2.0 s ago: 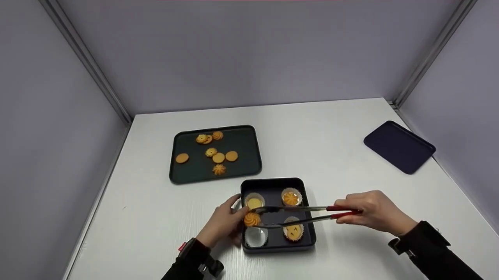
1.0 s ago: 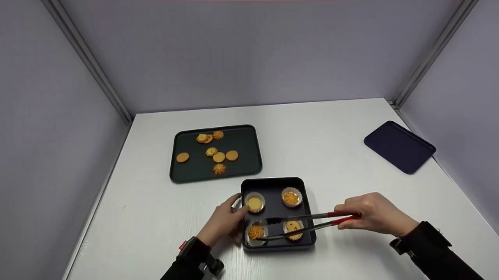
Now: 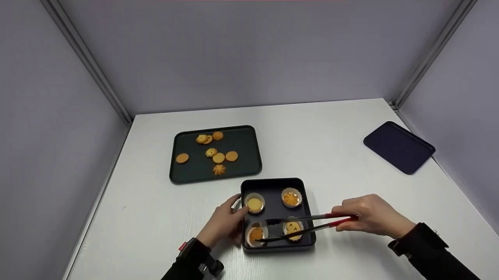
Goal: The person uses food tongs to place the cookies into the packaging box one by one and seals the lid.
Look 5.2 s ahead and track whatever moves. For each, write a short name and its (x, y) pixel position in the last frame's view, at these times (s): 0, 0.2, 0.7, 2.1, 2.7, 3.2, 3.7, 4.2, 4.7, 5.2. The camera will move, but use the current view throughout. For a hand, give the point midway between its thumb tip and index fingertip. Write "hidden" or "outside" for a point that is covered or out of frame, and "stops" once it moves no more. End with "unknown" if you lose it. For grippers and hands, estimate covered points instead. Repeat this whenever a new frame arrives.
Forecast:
metal tongs with red handles: (310, 223) (309, 223) (310, 223) (322, 179) (331, 156) (334, 152) (338, 153) (339, 155) (338, 158) (337, 161)
right hand: (334, 226) (334, 226) (335, 224) (345, 191) (352, 177) (352, 173) (351, 173) (353, 175) (352, 179) (350, 182)

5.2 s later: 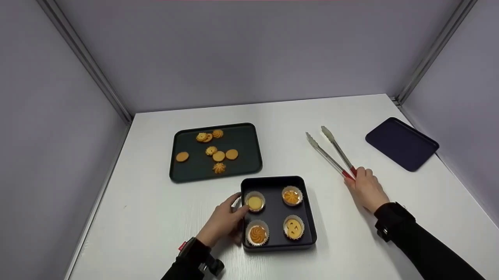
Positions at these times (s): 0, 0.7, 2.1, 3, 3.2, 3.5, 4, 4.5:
dark blue square lid: (402, 144) (402, 144) (402, 144) (402, 143) (403, 143) (402, 146) (400, 154) (397, 156)
right hand: (351, 179) (351, 180) (377, 159) (385, 161) (385, 161) (385, 163) (386, 172) (385, 174)

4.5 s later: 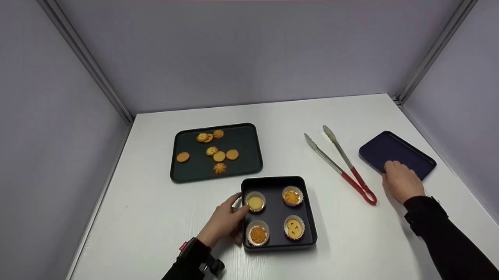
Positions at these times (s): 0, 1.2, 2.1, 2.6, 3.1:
dark blue square lid: (398, 156) (397, 134) (365, 133) (348, 138) (328, 143)
left hand: (244, 199) (244, 199) (244, 200) (244, 199) (236, 184)
right hand: (386, 174) (409, 153) (391, 148) (376, 150) (358, 154)

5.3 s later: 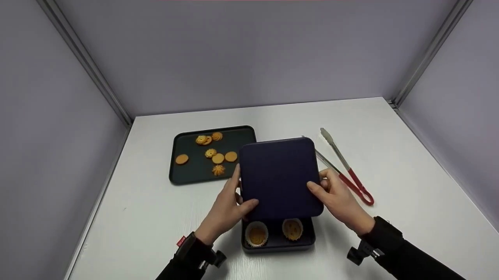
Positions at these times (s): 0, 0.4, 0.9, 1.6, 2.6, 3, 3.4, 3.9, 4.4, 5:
dark blue square lid: (280, 178) (280, 188) (279, 202) (278, 209) stops
left hand: (247, 181) (246, 189) (251, 197) (248, 204) (262, 226) (266, 236) (266, 235) (263, 237) stops
right hand: (311, 184) (309, 194) (308, 205) (305, 212) (301, 213) (297, 234) stops

